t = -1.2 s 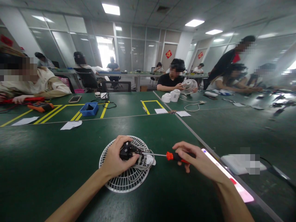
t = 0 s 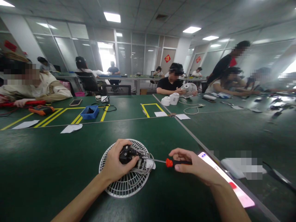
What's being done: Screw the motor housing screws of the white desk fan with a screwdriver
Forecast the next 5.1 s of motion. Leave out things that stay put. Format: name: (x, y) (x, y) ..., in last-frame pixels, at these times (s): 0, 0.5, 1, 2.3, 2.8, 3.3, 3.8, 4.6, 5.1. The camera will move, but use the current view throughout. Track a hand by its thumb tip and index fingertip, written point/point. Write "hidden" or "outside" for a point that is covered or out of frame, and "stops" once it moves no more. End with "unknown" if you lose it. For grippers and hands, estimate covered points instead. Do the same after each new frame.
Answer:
right hand: (173, 166)/(170, 156) (174, 165)/(171, 155) (173, 158)/(169, 158) (173, 158)/(169, 154) (172, 159)/(172, 156) (173, 157)/(170, 157) (174, 162)/(173, 153) (173, 159)/(174, 156) (172, 153)/(171, 158)

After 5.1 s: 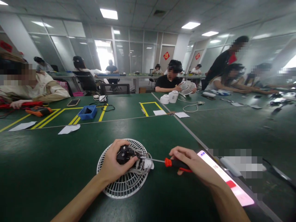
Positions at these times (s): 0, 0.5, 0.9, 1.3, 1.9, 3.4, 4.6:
white fan grille with motor: (124, 166) (124, 166) (124, 166) (124, 166) (124, 166) (124, 166) (127, 172)
orange and black screwdriver: (168, 163) (169, 161) (168, 163) (169, 162) (169, 163) (175, 145) (163, 166)
left hand: (134, 155)/(130, 144) (133, 155)/(130, 144) (135, 157)/(129, 144) (135, 156)/(129, 144) (135, 156)/(129, 144) (135, 156)/(129, 144) (129, 161)/(133, 144)
right hand: (171, 153)/(170, 157) (172, 158)/(171, 154) (170, 152)/(167, 159) (171, 163)/(170, 153) (171, 157)/(167, 152) (183, 145)/(185, 135) (157, 157)/(154, 146)

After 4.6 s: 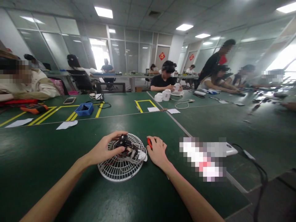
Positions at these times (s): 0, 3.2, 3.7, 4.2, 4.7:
white fan grille with motor: (122, 155) hidden (21, 179) stops
right hand: (150, 146)/(147, 138) (147, 146)/(143, 144) stops

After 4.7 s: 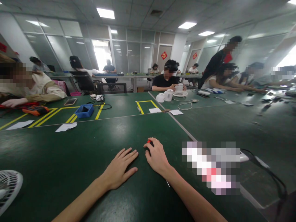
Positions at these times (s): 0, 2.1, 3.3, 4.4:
white fan grille with motor: (8, 192) hidden (113, 149) (113, 149)
right hand: (148, 150)/(143, 148) (128, 173)/(120, 170) (136, 159)/(136, 161) (134, 165)/(133, 168)

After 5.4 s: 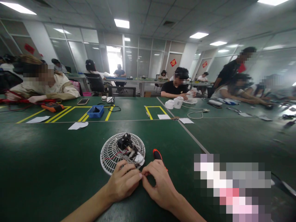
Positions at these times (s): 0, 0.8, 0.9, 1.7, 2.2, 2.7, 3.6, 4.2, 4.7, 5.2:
orange and black screwdriver: (162, 163) (162, 163) (162, 163) (165, 171) (156, 166) (164, 159) (165, 158) (164, 159) (154, 155) (146, 153)
left hand: (136, 175)/(141, 176) (137, 177)/(141, 179) (136, 177)/(140, 178) (136, 175)/(140, 177) (136, 174)/(138, 178) (128, 166)/(130, 168) (128, 166)/(129, 169) (129, 165)/(131, 169) (121, 160)/(125, 158) (117, 138)/(115, 131)
right hand: (145, 175)/(143, 178) (144, 175)/(143, 178) (147, 171)/(144, 171) (161, 163)/(162, 146) (160, 157)/(164, 147) (171, 152)/(176, 149) (172, 152)/(179, 150) (171, 151)/(179, 150) (172, 149)/(169, 150) (160, 153)/(158, 160)

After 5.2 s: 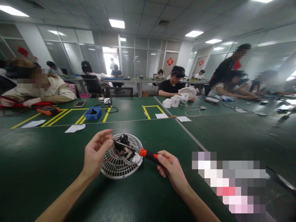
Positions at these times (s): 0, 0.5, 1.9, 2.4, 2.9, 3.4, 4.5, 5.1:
orange and black screwdriver: (143, 152) (143, 153) (150, 162) (154, 161) (157, 163) (155, 164) (155, 164) (159, 165)
left hand: (113, 139)/(111, 132) (120, 128)/(119, 119) (126, 138)/(125, 128) (128, 138)/(122, 123) (126, 156)/(125, 146) (126, 156)/(126, 146) (128, 151)/(126, 150) (129, 151)/(127, 152)
right hand: (157, 152)/(156, 159) (151, 163)/(151, 159) (153, 159)/(149, 170) (156, 156)/(153, 169) (157, 159)/(161, 173) (155, 160)/(158, 173) (155, 161)/(160, 172) (159, 166)/(163, 175)

